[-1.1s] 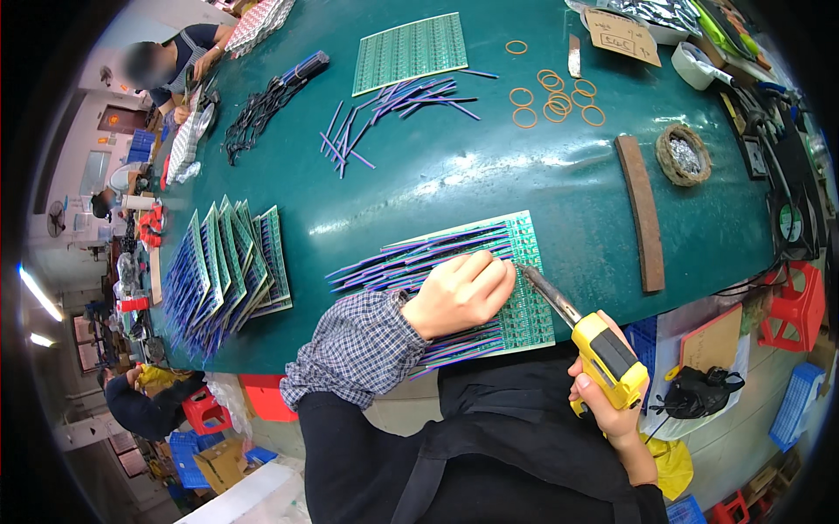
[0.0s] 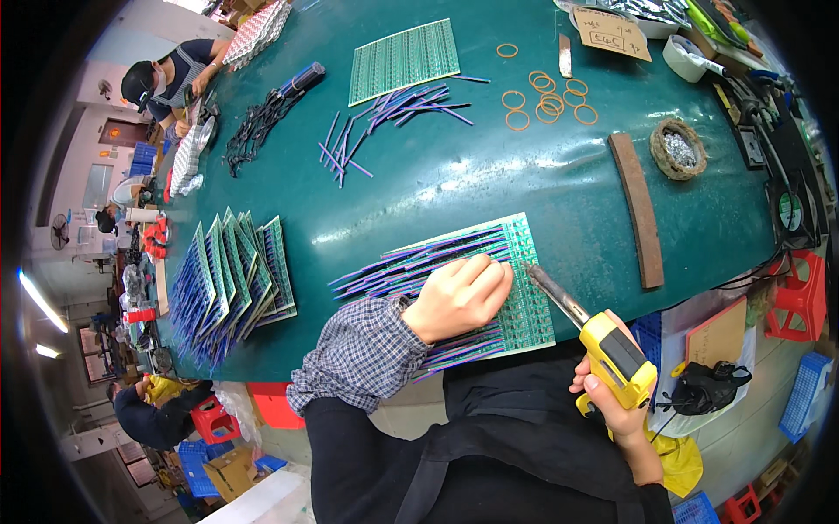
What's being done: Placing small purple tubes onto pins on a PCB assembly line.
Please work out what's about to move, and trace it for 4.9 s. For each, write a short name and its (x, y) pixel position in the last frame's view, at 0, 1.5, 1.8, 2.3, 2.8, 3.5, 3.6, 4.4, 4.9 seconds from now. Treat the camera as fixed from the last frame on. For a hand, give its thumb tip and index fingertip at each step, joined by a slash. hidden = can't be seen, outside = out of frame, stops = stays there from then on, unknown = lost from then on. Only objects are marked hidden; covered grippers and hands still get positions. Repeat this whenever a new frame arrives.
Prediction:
yellow soldering gun: (613, 356) (700, 202) hidden hidden hidden (708, 207) (711, 206) (709, 219) hidden
left hand: (491, 283)/(505, 268) (509, 278)/(501, 273) (511, 271)/(503, 265) (513, 279)/(506, 268) (512, 278)/(505, 269) (510, 276)/(500, 270) (510, 278)/(500, 273) (511, 282)/(508, 270) (512, 263)/(494, 268)
right hand: (587, 376)/(603, 318) (695, 251)/(706, 225) (713, 242)/(708, 210) (723, 232)/(709, 198) (719, 232)/(708, 197) (722, 247)/(699, 206) (723, 250)/(702, 209) (709, 241)/(697, 222) (719, 218)/(695, 193)

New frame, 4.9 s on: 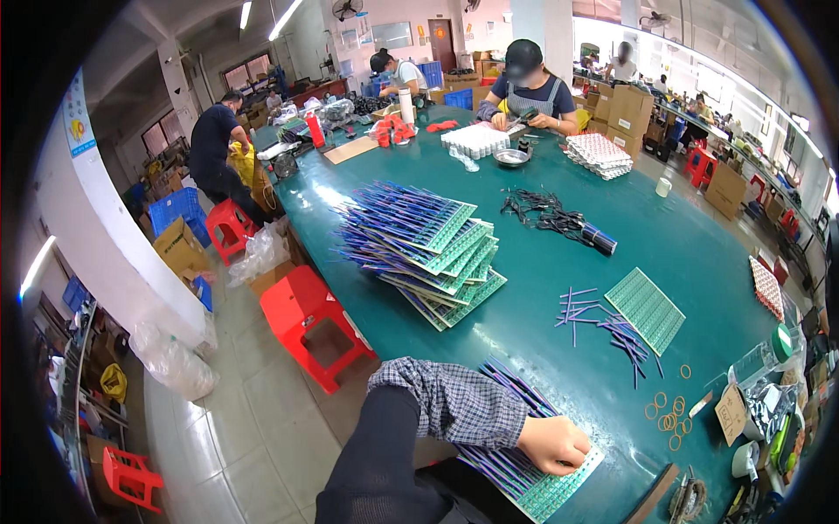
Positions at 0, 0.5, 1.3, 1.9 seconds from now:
left hand: (573, 467)/(564, 459) (586, 454)/(661, 495) (650, 438)/(644, 464) (639, 380)/(642, 378)

